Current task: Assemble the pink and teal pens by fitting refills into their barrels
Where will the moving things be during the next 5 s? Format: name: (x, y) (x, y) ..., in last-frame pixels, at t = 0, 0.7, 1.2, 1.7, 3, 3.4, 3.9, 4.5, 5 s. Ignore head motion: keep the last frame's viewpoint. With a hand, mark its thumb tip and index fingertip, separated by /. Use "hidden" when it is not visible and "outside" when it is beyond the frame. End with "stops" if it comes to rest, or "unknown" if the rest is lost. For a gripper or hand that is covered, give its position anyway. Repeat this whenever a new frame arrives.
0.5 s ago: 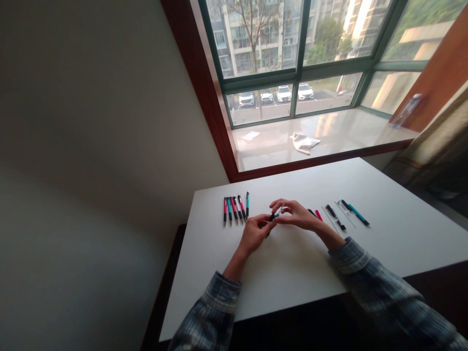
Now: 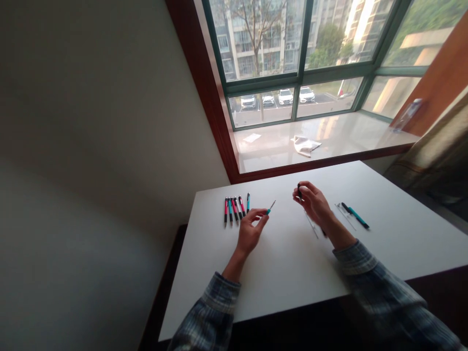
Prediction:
teal pen: (264, 214) (259, 213) (265, 213) (266, 214) (266, 216) (267, 216) (265, 216) (262, 208) (248, 209)
black pen grip: (299, 191) (286, 197) (275, 209) (274, 211) (274, 214) (276, 214) (273, 214) hidden hidden
left hand: (268, 216)/(269, 212) (261, 214)/(264, 209) (264, 216)/(267, 212) (265, 217)/(268, 213) (268, 219)/(271, 215) (268, 219)/(271, 215) (266, 218)/(268, 215) (252, 212)/(252, 204) (244, 216)/(250, 206)
right hand: (299, 189)/(296, 188) (289, 198)/(286, 195) (281, 208)/(277, 204) (279, 211)/(279, 208) (278, 211)/(282, 216) (278, 210)/(283, 217) (277, 210)/(277, 212) (273, 215)/(271, 215) (251, 216)/(250, 215)

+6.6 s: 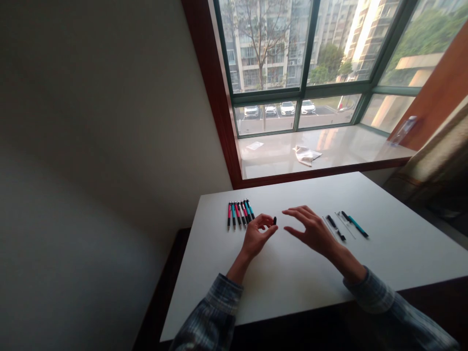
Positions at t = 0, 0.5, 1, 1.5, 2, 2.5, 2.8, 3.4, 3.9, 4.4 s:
pink pen barrel: (322, 229) (322, 229) (322, 229) (322, 229) (322, 229) (322, 229) (322, 229) (324, 230) (277, 234) (276, 231)
black pen grip: (274, 220) (273, 222) (273, 222) (274, 223) (274, 225) (274, 226) (273, 221) (266, 214) stops
small silver pen tip: hidden (307, 216) (280, 219) (281, 222) (281, 223) (281, 226) hidden hidden hidden hidden
left hand: (278, 226)/(275, 223) (274, 225)/(274, 223) (274, 225)/(275, 222) (275, 226)/(276, 223) (275, 226)/(276, 223) (276, 227)/(276, 224) (278, 225)/(276, 220) (273, 219)/(268, 214) (277, 225)/(276, 219) (275, 223)/(274, 219)
right hand: (290, 225)/(284, 213) (306, 214)/(306, 215) (282, 219)/(279, 217) (281, 220)/(282, 224) (281, 222)/(282, 225) (281, 224)/(285, 229) (278, 231)/(280, 236) (325, 238)/(311, 217) (279, 247)/(271, 215) (319, 233)/(315, 228)

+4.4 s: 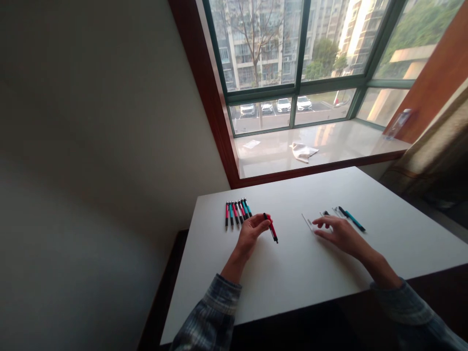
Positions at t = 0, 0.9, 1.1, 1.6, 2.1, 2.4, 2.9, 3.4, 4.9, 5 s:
thin pen refill: (308, 224) (308, 224) (308, 224) (308, 224) (307, 224) (307, 224) (306, 223) (282, 196) (273, 212) (274, 210)
right hand: (316, 229)/(312, 225) (314, 226)/(316, 228) (316, 224)/(316, 226) (284, 211)/(280, 210) (271, 217)/(271, 216) (272, 218)/(270, 216) (314, 231)/(317, 233) (288, 209)/(284, 205) (285, 197)/(282, 194) (283, 197)/(281, 195)

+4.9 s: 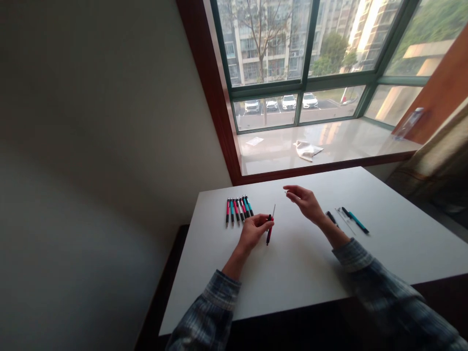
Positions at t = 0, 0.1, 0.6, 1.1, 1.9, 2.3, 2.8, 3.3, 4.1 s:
pink pen barrel: (270, 231) (269, 232) (270, 232) (270, 232) (270, 231) (272, 229) (255, 209) (257, 213) (263, 215)
black pen grip: (270, 217) (270, 218) (271, 219) (271, 218) (270, 217) (279, 204) (286, 203) (284, 200) (272, 211)
thin pen refill: (273, 211) (275, 209) (278, 207) (277, 208) (277, 208) (281, 210) (271, 201) (274, 207) hidden
left hand: (276, 223)/(274, 219) (276, 223)/(274, 219) (278, 223)/(275, 221) (278, 224)/(275, 220) (277, 222)/(274, 218) (279, 224)/(275, 216) (259, 211)/(259, 209) (261, 214)/(263, 211) (265, 216)/(267, 214)
right hand: (287, 196)/(284, 193) (284, 195)/(283, 194) (283, 200)/(282, 193) (279, 204)/(277, 198) (273, 218)/(270, 213) (286, 201)/(283, 200) (282, 198)/(282, 201) (283, 200)/(279, 199) (275, 213)/(274, 209)

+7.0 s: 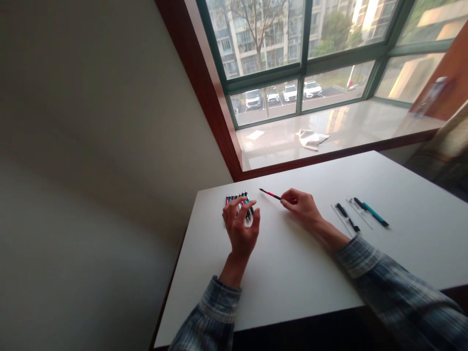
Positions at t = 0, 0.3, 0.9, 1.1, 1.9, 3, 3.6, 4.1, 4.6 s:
pink pen barrel: (272, 195) (264, 199) (252, 204) stops
black pen grip: (341, 210) (341, 210) (341, 210) (341, 210) (325, 194) (275, 217) (277, 218) stops
small silver pen tip: hidden hidden hidden hidden hidden (310, 201) (284, 215) (285, 219) (285, 221)
left hand: (257, 209)/(257, 204) (257, 209)/(258, 205) (257, 211)/(257, 205) (259, 211)/(260, 206) (271, 215)/(271, 209) (278, 220)/(278, 217) (279, 221)/(279, 217) stops
right hand: (282, 202)/(282, 202) (273, 209)/(271, 207) (280, 214)/(271, 207) (329, 208)/(314, 192) (328, 204)/(320, 188) (311, 201)/(309, 200) (284, 214)/(283, 213) (285, 218)/(288, 220) (286, 216)/(291, 231)

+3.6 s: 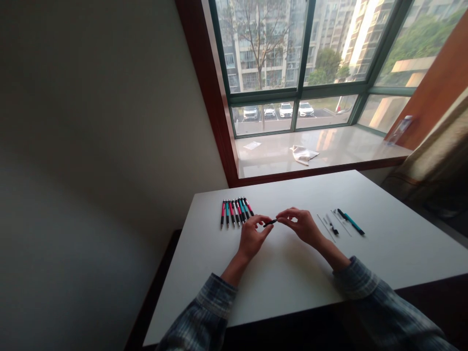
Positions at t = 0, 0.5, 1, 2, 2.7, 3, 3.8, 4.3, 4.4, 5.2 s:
white and black pen barrel: (333, 229) (333, 229) (333, 229) (333, 226) (275, 232) (274, 229) (273, 230) (273, 230) (271, 228) (273, 231)
thin pen refill: (325, 227) (325, 227) (325, 227) (325, 227) (325, 227) (325, 227) hidden hidden hidden (290, 203)
right hand: (277, 218)/(276, 218) (278, 222)/(281, 224) (279, 221)/(283, 235) (337, 232)/(324, 206) (285, 239)/(277, 214) (320, 225)/(319, 225) (286, 216)/(280, 214) (285, 218)/(280, 214) (299, 216)/(297, 215) (298, 216)/(295, 212)

